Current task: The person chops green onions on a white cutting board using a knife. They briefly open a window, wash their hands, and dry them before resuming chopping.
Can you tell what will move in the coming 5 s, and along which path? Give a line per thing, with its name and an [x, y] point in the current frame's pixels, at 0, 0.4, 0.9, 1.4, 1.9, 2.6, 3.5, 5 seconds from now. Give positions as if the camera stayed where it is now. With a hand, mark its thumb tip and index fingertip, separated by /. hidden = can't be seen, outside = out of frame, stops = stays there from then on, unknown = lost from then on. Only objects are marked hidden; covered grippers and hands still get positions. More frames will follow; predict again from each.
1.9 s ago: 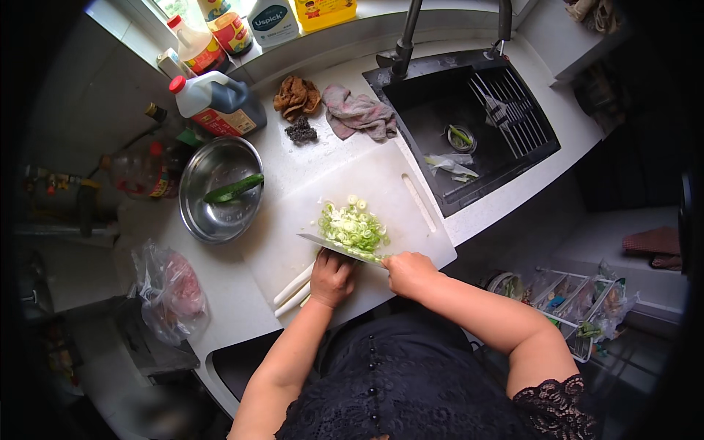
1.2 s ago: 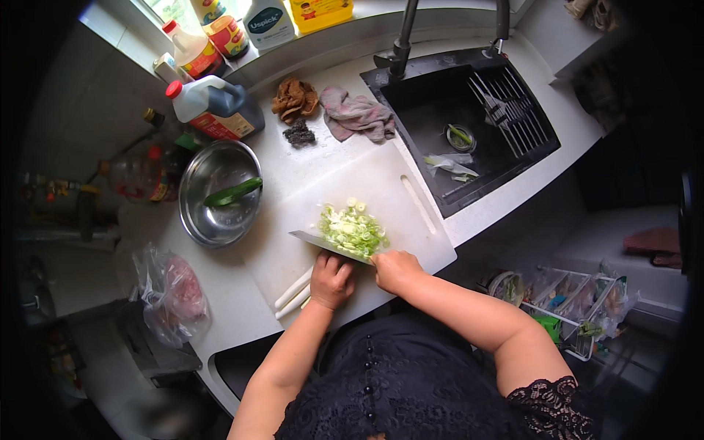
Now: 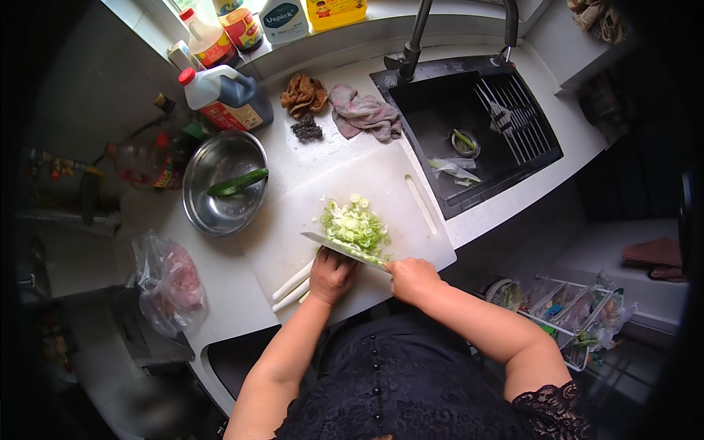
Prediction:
steel cleaver: [350, 251] [356, 251] [353, 248] [343, 228] [347, 247] [368, 255] [332, 240] [359, 250]
right hand: [399, 279]/[391, 273] [401, 275]/[392, 270] [396, 278]/[392, 272] [379, 255]/[372, 249] [394, 274]/[387, 269] [412, 280]/[404, 274] [375, 264]/[368, 257] [403, 274]/[395, 269]

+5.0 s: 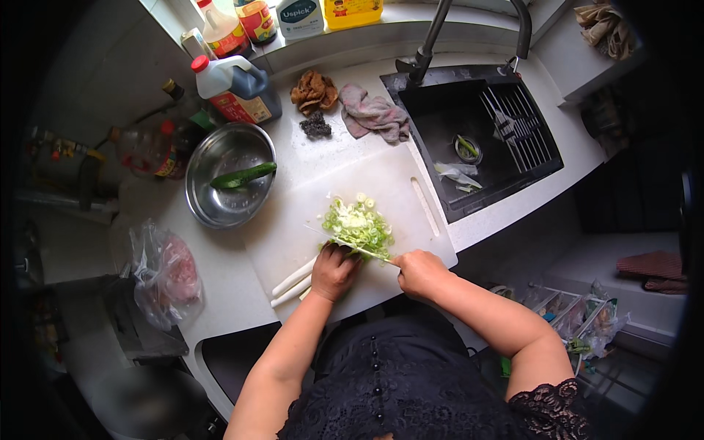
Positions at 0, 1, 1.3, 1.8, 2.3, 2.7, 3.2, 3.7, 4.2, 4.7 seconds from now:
steel cleaver: [363, 250] [354, 246] [336, 239] [336, 235] [347, 243] [356, 245] [350, 246] [354, 245] [348, 242] [338, 239]
right hand: [406, 275]/[397, 270] [395, 272]/[390, 267] [381, 265]/[371, 257] [376, 259]/[371, 255] [392, 269]/[380, 261] [404, 271]/[395, 266] [397, 271]/[390, 266] [405, 272]/[400, 268] [393, 270]/[391, 265] [380, 265]/[372, 257]

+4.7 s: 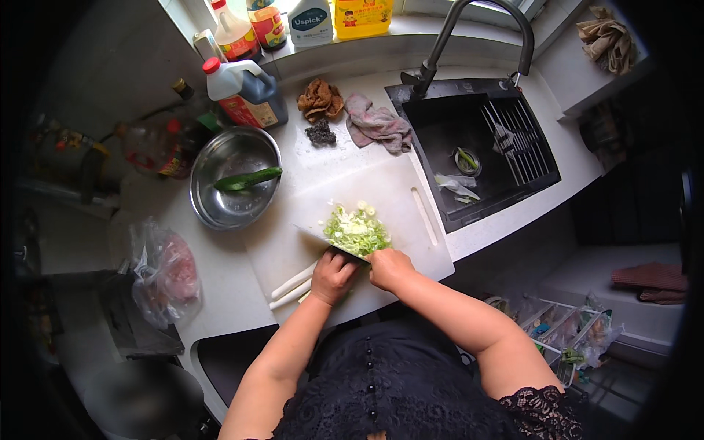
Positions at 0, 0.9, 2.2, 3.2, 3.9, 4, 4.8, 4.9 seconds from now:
steel cleaver: [338, 244] [343, 242] [367, 284] [384, 269] [394, 267] [397, 265] [402, 260] [401, 254]
bunch of green onion stalks: [304, 280] [304, 293] [338, 314] [338, 314] [338, 314] [338, 314] [338, 314] [335, 302]
left hand: [357, 266]/[360, 258] [354, 273]/[353, 265] [380, 243]/[355, 223] [351, 253]/[332, 239] [358, 239]/[348, 237] [376, 247]/[365, 243] [332, 242]/[322, 231] [349, 265]/[326, 241]
right hand: [379, 271]/[371, 263] [383, 266]/[377, 261] [397, 274]/[401, 275] [429, 265]/[431, 267] [440, 267]/[442, 268] [438, 267]/[441, 267] [440, 277]/[445, 271] [432, 279]/[439, 272]

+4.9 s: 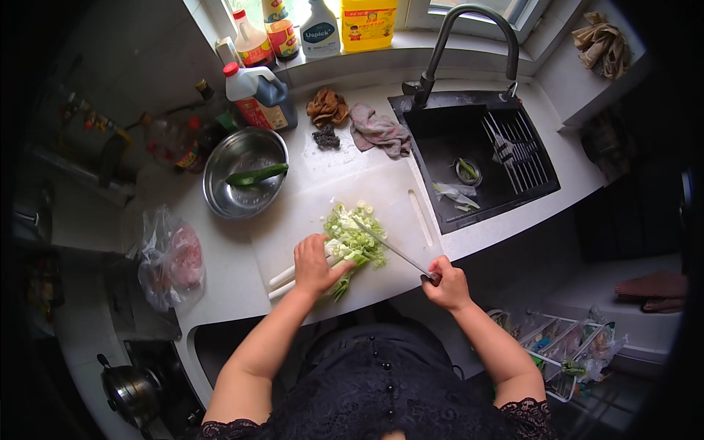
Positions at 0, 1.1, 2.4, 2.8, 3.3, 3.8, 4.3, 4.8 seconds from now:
steel cleaver: [396, 251] [382, 240] [378, 235] [388, 246] [380, 251] [321, 226] [294, 229] [293, 234]
left hand: [346, 260]/[326, 235] [339, 240]/[343, 233] [316, 235]/[311, 234] [317, 238]/[312, 235] [324, 233]/[321, 230] [314, 244]/[312, 243] [322, 245]/[321, 243] [323, 245]/[322, 240]
right hand: [425, 277]/[432, 270] [409, 275]/[416, 268] [410, 265]/[414, 260] [421, 272]/[424, 268] [415, 275]/[417, 270] [362, 247]/[359, 239] [332, 243]/[328, 237] [334, 242]/[330, 242]

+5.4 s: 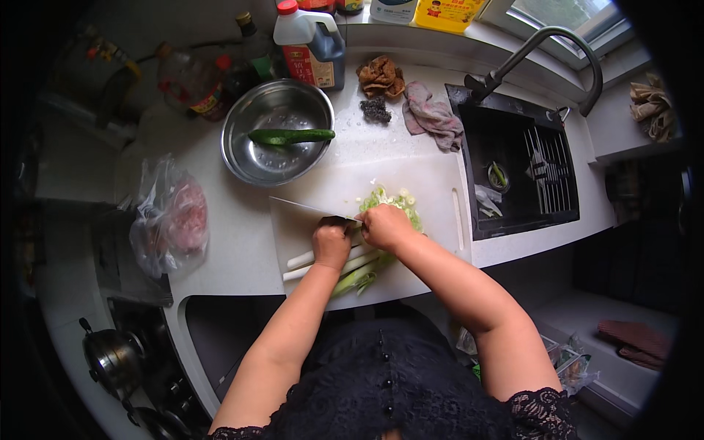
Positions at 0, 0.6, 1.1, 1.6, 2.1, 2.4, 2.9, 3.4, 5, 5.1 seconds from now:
steel cleaver: [321, 213] [325, 205] [321, 209] [319, 209] [325, 209] [325, 206] [328, 205] [330, 202] [392, 232] [393, 234]
left hand: [350, 226]/[348, 222] [348, 224]/[347, 223] [347, 226]/[348, 222] [349, 225]/[348, 224] [349, 225]/[349, 224] [347, 224]/[347, 224] [348, 225]/[347, 225] [340, 223]/[338, 220] [380, 264]/[374, 249] [379, 267]/[368, 246]
right hand: [367, 229]/[361, 226] [368, 225]/[365, 224] [368, 227]/[363, 225] [367, 228]/[363, 226] [372, 228]/[369, 226] [369, 228]/[367, 226] [370, 228]/[367, 226] [381, 229]/[373, 224] [423, 268]/[416, 264] [424, 268]/[417, 264]

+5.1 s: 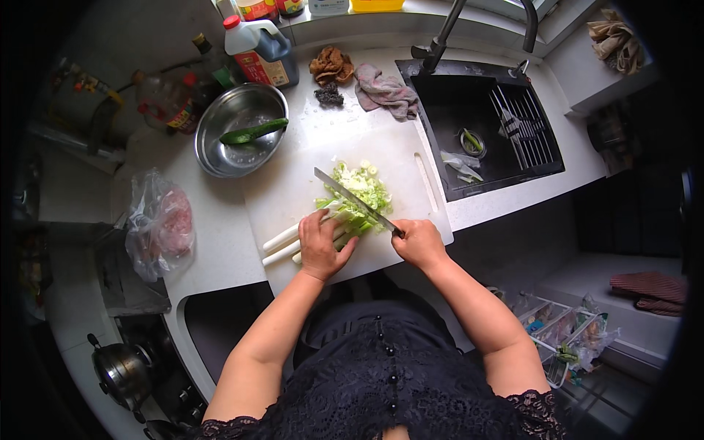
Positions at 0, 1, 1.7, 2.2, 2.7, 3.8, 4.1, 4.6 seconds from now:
steel cleaver: [360, 203] [358, 204] [355, 214] [343, 210] [337, 221] [338, 219] [359, 227] [356, 221]
bunch of green onion stalks: [310, 235] [307, 238] [308, 239] [303, 241] stops
right hand: [397, 233]/[389, 231] [394, 237]/[386, 233] [393, 243]/[386, 235] [384, 241]/[377, 232] [380, 249]/[380, 244] [382, 249]/[380, 243] [402, 259]/[396, 254] [393, 250]/[390, 248]

